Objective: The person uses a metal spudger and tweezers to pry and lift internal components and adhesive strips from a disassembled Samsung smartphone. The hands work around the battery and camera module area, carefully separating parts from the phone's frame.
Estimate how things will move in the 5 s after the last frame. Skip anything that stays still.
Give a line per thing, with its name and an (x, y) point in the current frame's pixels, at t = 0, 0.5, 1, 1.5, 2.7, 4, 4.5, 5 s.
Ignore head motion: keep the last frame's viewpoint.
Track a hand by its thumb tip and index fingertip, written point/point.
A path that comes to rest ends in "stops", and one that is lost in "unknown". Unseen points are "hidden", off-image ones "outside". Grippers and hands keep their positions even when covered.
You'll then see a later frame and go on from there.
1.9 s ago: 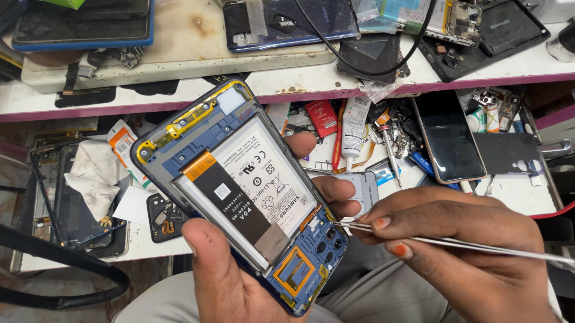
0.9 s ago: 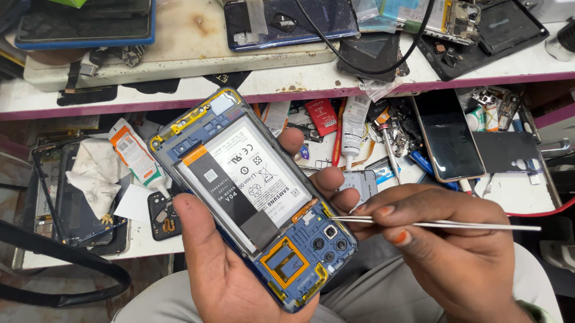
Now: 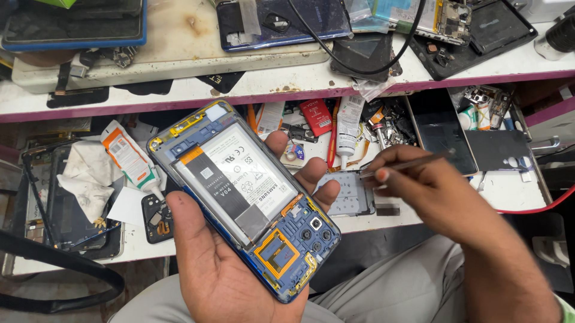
opened Samsung smartphone: (244, 199) (263, 196) (271, 204) (305, 237) (349, 257) stops
long metal tweezers: (406, 165) (404, 144) hidden hidden (380, 146) stops
left hand: (163, 203)/(229, 131) (179, 202)/(249, 129) (198, 200)/(266, 134) (208, 195)/(323, 162) (290, 193)/(339, 173) (300, 196)/(346, 177) stops
right hand: (383, 176)/(372, 180) (395, 168)/(409, 153) (392, 162)/(400, 144) (406, 159)/(412, 159) (364, 209)/(457, 137) (383, 206)/(429, 158) (387, 199)/(428, 141) (389, 199)/(425, 125)

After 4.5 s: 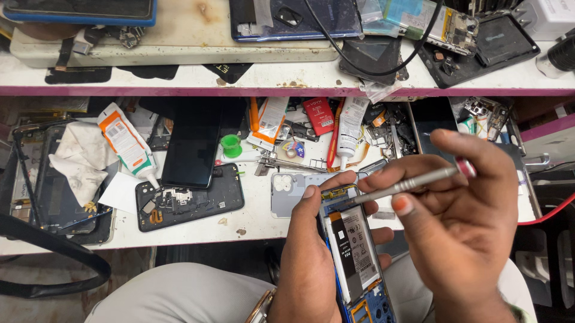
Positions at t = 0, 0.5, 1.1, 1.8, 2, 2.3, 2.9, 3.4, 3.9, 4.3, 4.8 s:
silver precision screwdriver with red cap: (409, 185) (405, 183) (424, 174) (419, 178) (423, 184) (412, 189) (429, 183) (427, 186) (425, 183) (424, 182) (437, 176)
right hand: (397, 198)/(443, 143) (399, 198)/(440, 127) (414, 181)/(492, 113) (390, 183)/(454, 139) (389, 188)/(462, 149) (405, 199)/(442, 160) (420, 195)/(470, 145) (411, 189)/(474, 135) (410, 195)/(471, 129) (414, 192)/(496, 125) (419, 187)/(486, 140)

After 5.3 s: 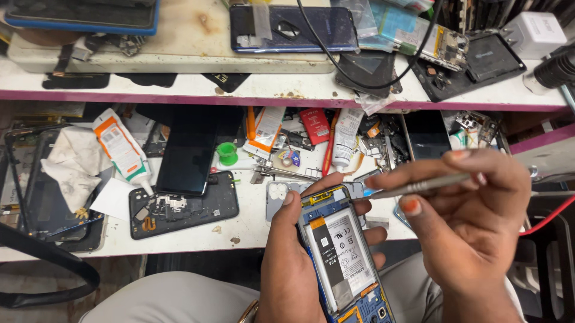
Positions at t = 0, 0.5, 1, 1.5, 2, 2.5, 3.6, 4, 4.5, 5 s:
opened Samsung smartphone: (343, 259) (342, 258) (342, 260) (342, 260) (342, 260) (345, 261) (351, 267) stops
left hand: (288, 195)/(336, 176) (288, 195)/(336, 177) (288, 194)/(337, 175) (288, 194)/(335, 176) (289, 195)/(336, 176) (293, 196)/(342, 178) (309, 197)/(356, 190) stops
right hand: (403, 198)/(446, 155) (409, 190)/(456, 146) (408, 193)/(463, 144) (407, 183)/(458, 134) (403, 182)/(464, 127) (417, 185)/(478, 134) (411, 198)/(457, 158) (410, 196)/(457, 147) (410, 194)/(455, 141) (413, 188)/(475, 130)

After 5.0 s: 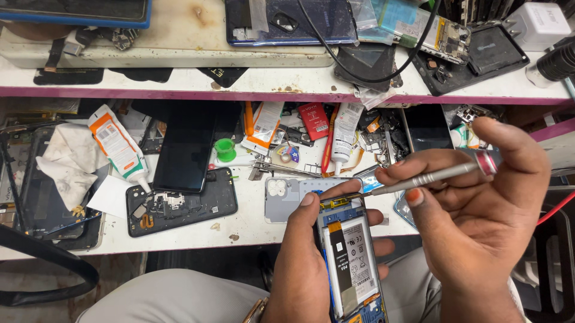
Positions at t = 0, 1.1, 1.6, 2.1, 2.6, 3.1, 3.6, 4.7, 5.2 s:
silver precision screwdriver with red cap: (426, 179) (417, 182) (415, 198) (410, 192) (413, 188) (412, 184) (412, 182) (407, 195) (411, 191)
left hand: (307, 196)/(357, 186) (308, 195)/(357, 186) (310, 195)/(358, 189) (308, 197)/(358, 194) (311, 197)/(358, 192) (310, 198)/(356, 193) (309, 198)/(356, 192) (314, 197)/(366, 194) (314, 200)/(362, 194)
right hand: (414, 185)/(479, 126) (397, 195)/(462, 147) (386, 210)/(453, 165) (401, 199)/(441, 166) (406, 198)/(446, 151) (407, 198)/(440, 141) (405, 191)/(449, 131) (385, 207)/(454, 154) (395, 206)/(442, 160)

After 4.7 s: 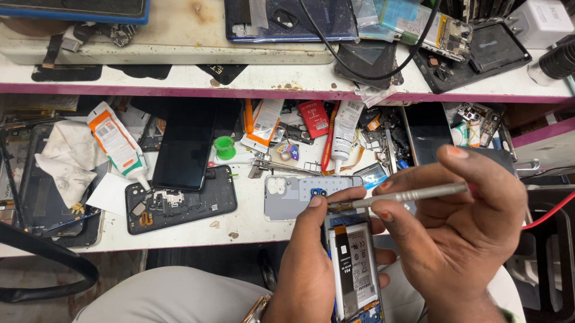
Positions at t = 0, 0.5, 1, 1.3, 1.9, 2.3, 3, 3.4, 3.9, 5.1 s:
opened Samsung smartphone: (354, 271) (354, 271) (356, 272) (353, 271) (353, 271) (354, 271) (352, 268) (351, 267) (351, 265) (350, 253)
long metal tweezers: (390, 146) (390, 146) (390, 146) (390, 146) (390, 146) (390, 146) (390, 146) (394, 148) (392, 150) (475, 209)
silver precision screwdriver with red cap: (407, 196) (415, 191) (415, 188) (411, 195) (411, 188) (414, 189) (375, 141) stops
left hand: (313, 197)/(365, 193) (314, 200)/(361, 194) (315, 201)/(363, 196) (315, 200)/(364, 197) (314, 199)/(362, 195) (314, 199)/(365, 195) (311, 193)/(354, 189) (309, 193)/(354, 189) (306, 197)/(355, 188) (280, 198)/(350, 167)
right hand: (385, 208)/(456, 155) (396, 207)/(443, 161) (406, 210)/(448, 157) (394, 202)/(452, 150) (399, 204)/(452, 140) (400, 200)/(494, 121) (389, 169)/(390, 144) (389, 177)/(403, 151) (389, 177)/(399, 149) (405, 207)/(419, 196)

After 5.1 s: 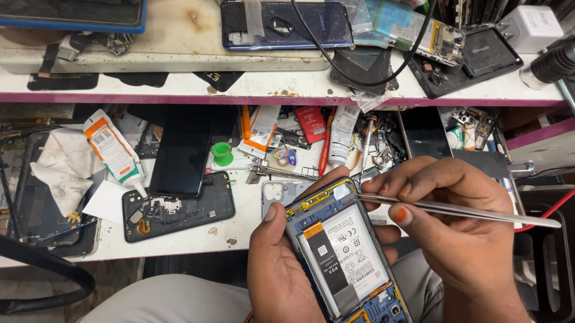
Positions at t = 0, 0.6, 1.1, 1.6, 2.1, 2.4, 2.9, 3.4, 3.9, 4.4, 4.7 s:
opened Samsung smartphone: (345, 257) (344, 255) (344, 256) (335, 254) (345, 261) (342, 255) (338, 252) (344, 261) (344, 261) (313, 249) (318, 250)
long metal tweezers: (460, 210) (457, 220) (462, 216) (445, 240) (471, 203) (476, 217) (462, 200) (451, 185) (440, 178) (410, 174) (396, 180)
left hand: (275, 203)/(344, 171) (272, 205)/(342, 173) (269, 205)/(341, 171) (280, 198)/(335, 168) (274, 198)/(352, 174) (277, 201)/(344, 174) (288, 208)/(338, 173) (277, 196)/(349, 175) (281, 196)/(347, 177) (248, 195)/(298, 171) (253, 193)/(302, 177)
right hand: (398, 210)/(411, 199) (395, 209)/(408, 204) (398, 207)/(409, 204) (379, 216)/(393, 212) (405, 209)/(414, 200) (395, 214)/(404, 206) (392, 207)/(403, 197) (391, 198)/(404, 189) (385, 195)/(395, 186) (357, 192)/(361, 188) (353, 195)/(355, 191)

